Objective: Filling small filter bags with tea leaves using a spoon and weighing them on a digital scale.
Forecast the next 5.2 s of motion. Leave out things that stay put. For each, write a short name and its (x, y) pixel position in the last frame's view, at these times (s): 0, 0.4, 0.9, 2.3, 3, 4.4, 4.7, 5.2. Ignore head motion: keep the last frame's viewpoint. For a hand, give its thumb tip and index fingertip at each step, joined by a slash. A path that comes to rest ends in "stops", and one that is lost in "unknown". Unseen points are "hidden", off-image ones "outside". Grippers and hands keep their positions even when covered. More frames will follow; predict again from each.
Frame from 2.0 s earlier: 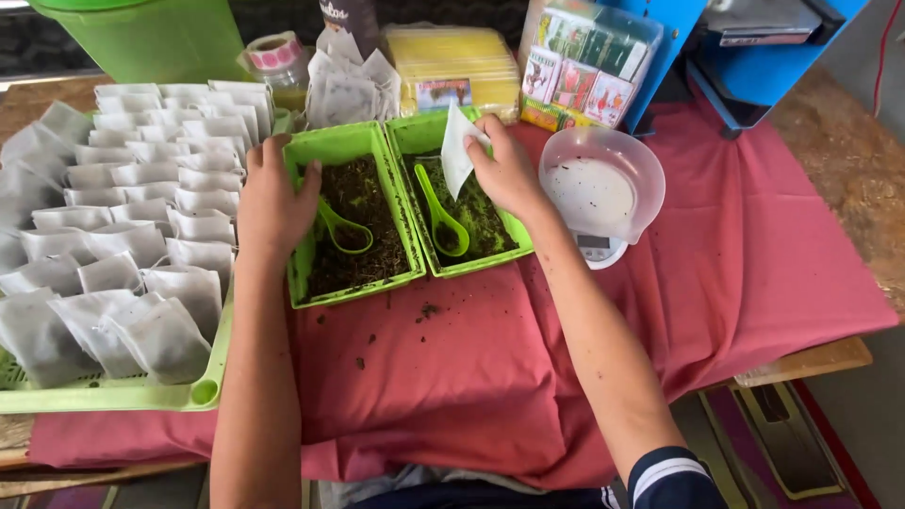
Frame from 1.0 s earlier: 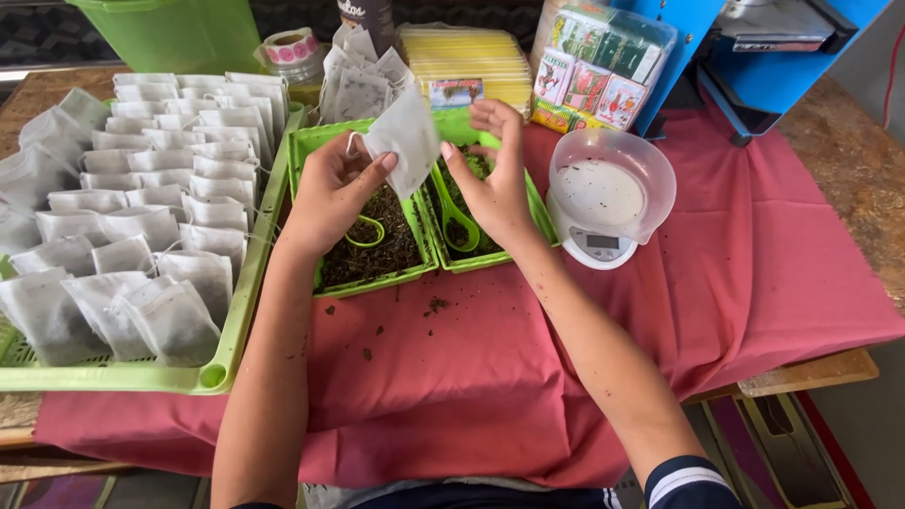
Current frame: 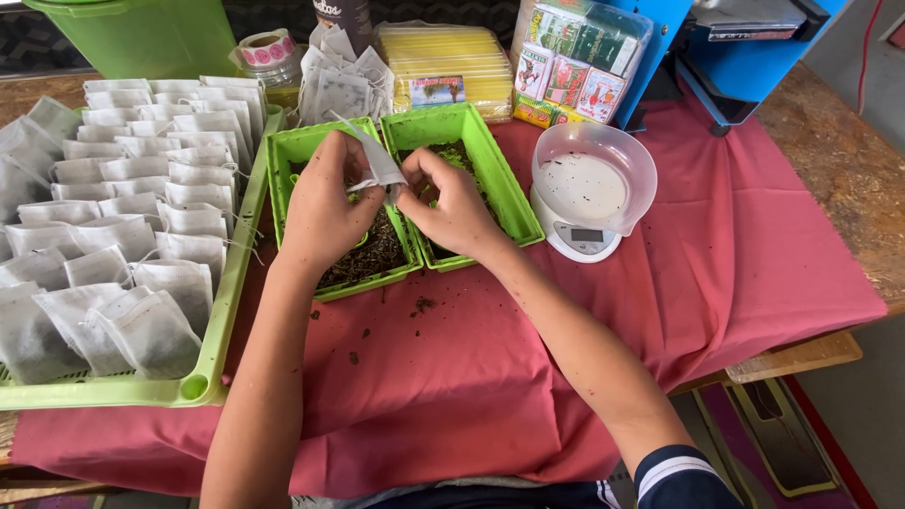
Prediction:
white filter bag: (376, 161) (391, 166) (395, 195) (255, 144) (279, 156) (327, 175) stops
green plastic spoon: (359, 238) (359, 238) (359, 238) (333, 221) (318, 171) (353, 143) (339, 144) (338, 151)
left hand: (373, 184)/(361, 163) (378, 189)/(376, 147) (428, 224)/(417, 163) (254, 123)/(249, 133) (284, 138)/(264, 128) (347, 191)/(323, 156) (345, 193)/(324, 155) (344, 193)/(330, 153)
right hand: (397, 189)/(397, 185) (417, 179)/(415, 162) (422, 177)/(426, 168) (306, 212)/(326, 205) (356, 161)/(329, 143) (396, 94)/(405, 97) (386, 91)/(396, 97) (380, 97)/(411, 62)

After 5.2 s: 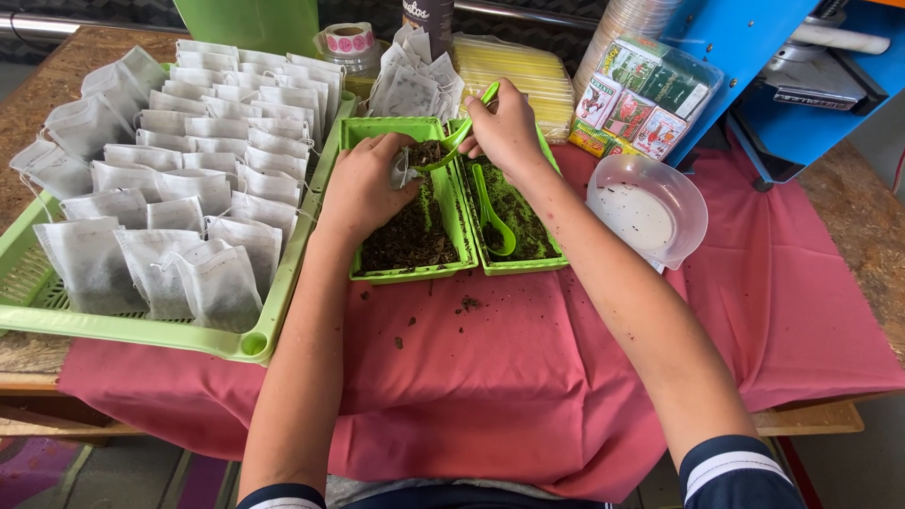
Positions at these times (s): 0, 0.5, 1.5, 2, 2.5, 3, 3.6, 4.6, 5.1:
white filter bag: (403, 170) (404, 174) (395, 197) (397, 192) (410, 190) (399, 177) (391, 183) (406, 189) (405, 187)
green plastic spoon: (448, 143) (435, 159) (412, 148) (424, 147) (441, 170) (455, 139) (434, 215) (463, 155) (464, 157)
left hand: (415, 185)/(410, 145) (413, 189)/(414, 142) (413, 180)/(407, 130) (419, 182)/(407, 131) (425, 218)/(397, 166) (419, 179)/(402, 149) (407, 183)/(397, 153) (426, 208)/(423, 150) (428, 207)/(423, 147)
right hand: (471, 101)/(501, 74) (452, 108)/(470, 86) (415, 141)/(408, 136) (442, 146)/(438, 140) (451, 152)/(448, 154) (491, 126)/(485, 131) (444, 198)/(439, 202) (498, 132)/(487, 140) (504, 132)/(492, 144)

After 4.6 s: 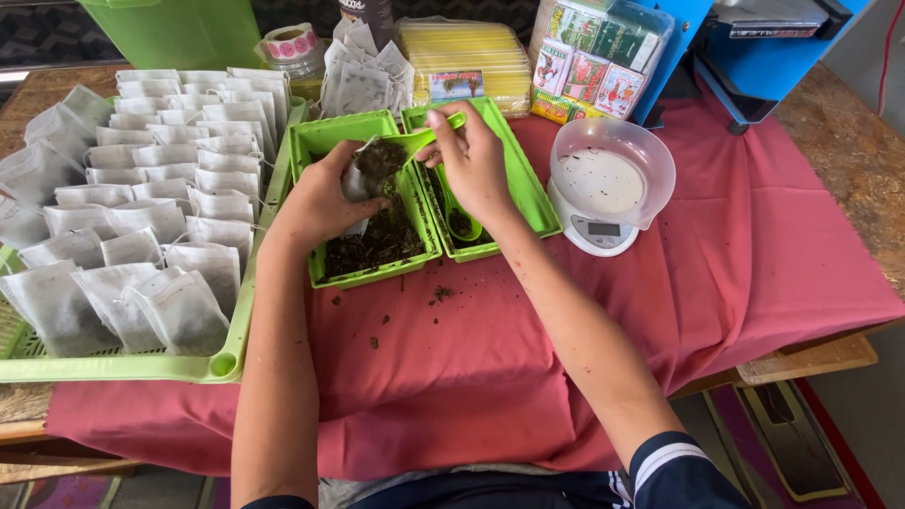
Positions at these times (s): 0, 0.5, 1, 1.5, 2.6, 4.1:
white filter bag: (358, 188) (356, 186) (365, 197) (366, 183) (382, 170) (342, 154)
green plastic spoon: (404, 146) (409, 147) (418, 144) (394, 207) (370, 218) (376, 221)
left hand: (381, 204)/(369, 147) (383, 203)/(369, 143) (353, 166)/(368, 152) (344, 150)/(356, 133) (376, 161)/(374, 131) (309, 129)/(315, 114)
right hand: (434, 117)/(427, 126) (445, 115)/(436, 130) (437, 122)/(434, 130) (405, 176)/(398, 174) (400, 164)/(400, 157) (381, 187)/(382, 217)

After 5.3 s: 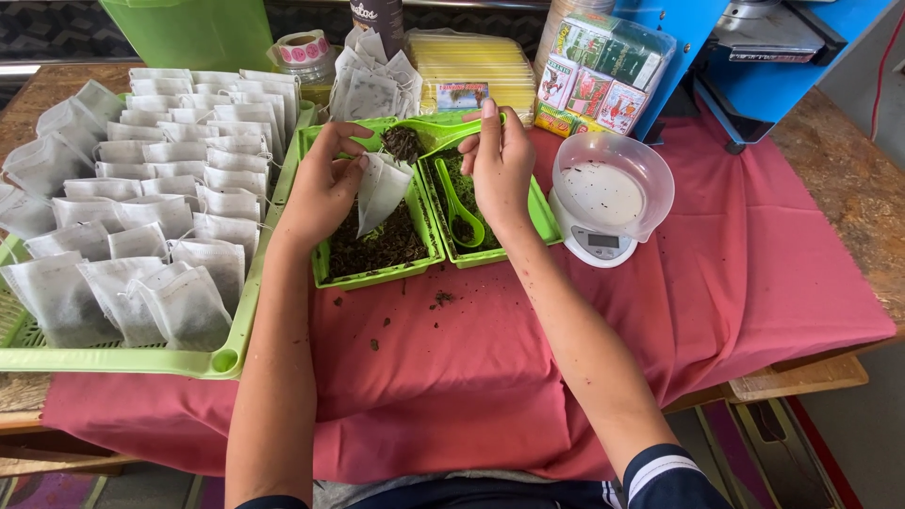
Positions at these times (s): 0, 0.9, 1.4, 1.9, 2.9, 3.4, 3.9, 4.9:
white filter bag: (380, 188) (372, 181) (374, 180) (372, 176) (345, 154) (348, 157) (358, 185) (368, 186)
green plastic spoon: (428, 137) (406, 156) (409, 145) (404, 140) (374, 177) (386, 225) (413, 183) (411, 158)
left hand: (357, 160)/(364, 134) (358, 151)/(354, 123) (354, 150)/(358, 126) (352, 147)/(353, 126) (309, 131)/(313, 117) (316, 133)/(316, 116) (346, 158)/(360, 141) (358, 158)/(361, 129)
right hand: (490, 107)/(464, 122) (433, 140)/(418, 140) (445, 137)/(428, 133) (440, 139)/(421, 130) (393, 182)/(384, 174) (402, 193)/(396, 215) (454, 129)/(438, 153) (443, 129)/(428, 145)

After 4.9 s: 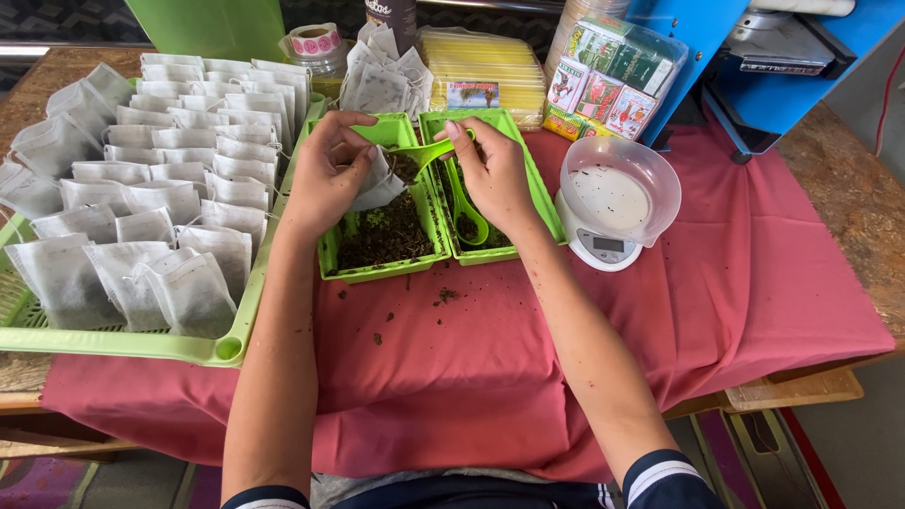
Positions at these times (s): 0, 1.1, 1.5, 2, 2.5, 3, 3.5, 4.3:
white filter bag: (376, 181) (382, 181) (379, 176) (376, 176) (381, 172) (347, 154) (339, 160) (370, 173)
green plastic spoon: (421, 154) (416, 157) (409, 159) (415, 137) (417, 123) (415, 158) (407, 215) (428, 176)
left hand: (367, 153)/(371, 124) (368, 148)/(376, 129) (363, 147)/(372, 127) (355, 146)/(366, 126) (353, 145)/(359, 120) (309, 128)/(308, 103) (302, 123)/(297, 106) (352, 147)/(362, 127)
right hand: (454, 127)/(438, 142) (436, 139)/(424, 146) (432, 148)/(420, 146) (453, 131)/(436, 127) (462, 129)/(444, 115) (441, 150)/(426, 141) (419, 176)/(414, 198) (470, 127)/(448, 148)

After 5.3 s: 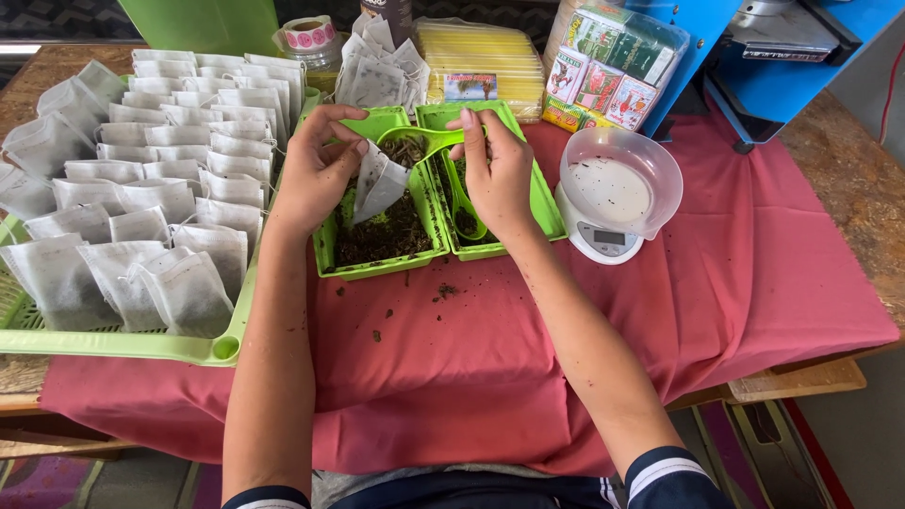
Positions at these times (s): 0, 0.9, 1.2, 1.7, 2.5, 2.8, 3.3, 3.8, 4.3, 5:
white filter bag: (379, 182) (377, 173) (385, 184) (389, 192) (376, 181) (365, 174) (357, 169) (361, 168) (367, 166) (372, 164)
green plastic spoon: (427, 140) (414, 154) (419, 145) (410, 155) (402, 138) (413, 138) (408, 208) (411, 214) (426, 171) (429, 164)
left hand: (358, 147)/(363, 115) (366, 148)/(364, 104) (375, 154)/(368, 103) (401, 189)/(389, 120) (378, 170)/(371, 116) (360, 166)/(356, 118) (351, 169)/(330, 120) (359, 176)/(346, 119) (364, 186)/(364, 118) (362, 182)/(353, 170)
right hand: (473, 116)/(453, 128) (437, 135)/(427, 143) (451, 128)/(439, 133) (438, 137)/(425, 142) (443, 133)/(422, 120) (450, 129)/(435, 121) (397, 173)/(405, 189) (423, 149)/(420, 187) (479, 111)/(453, 146) (482, 113)/(454, 145)

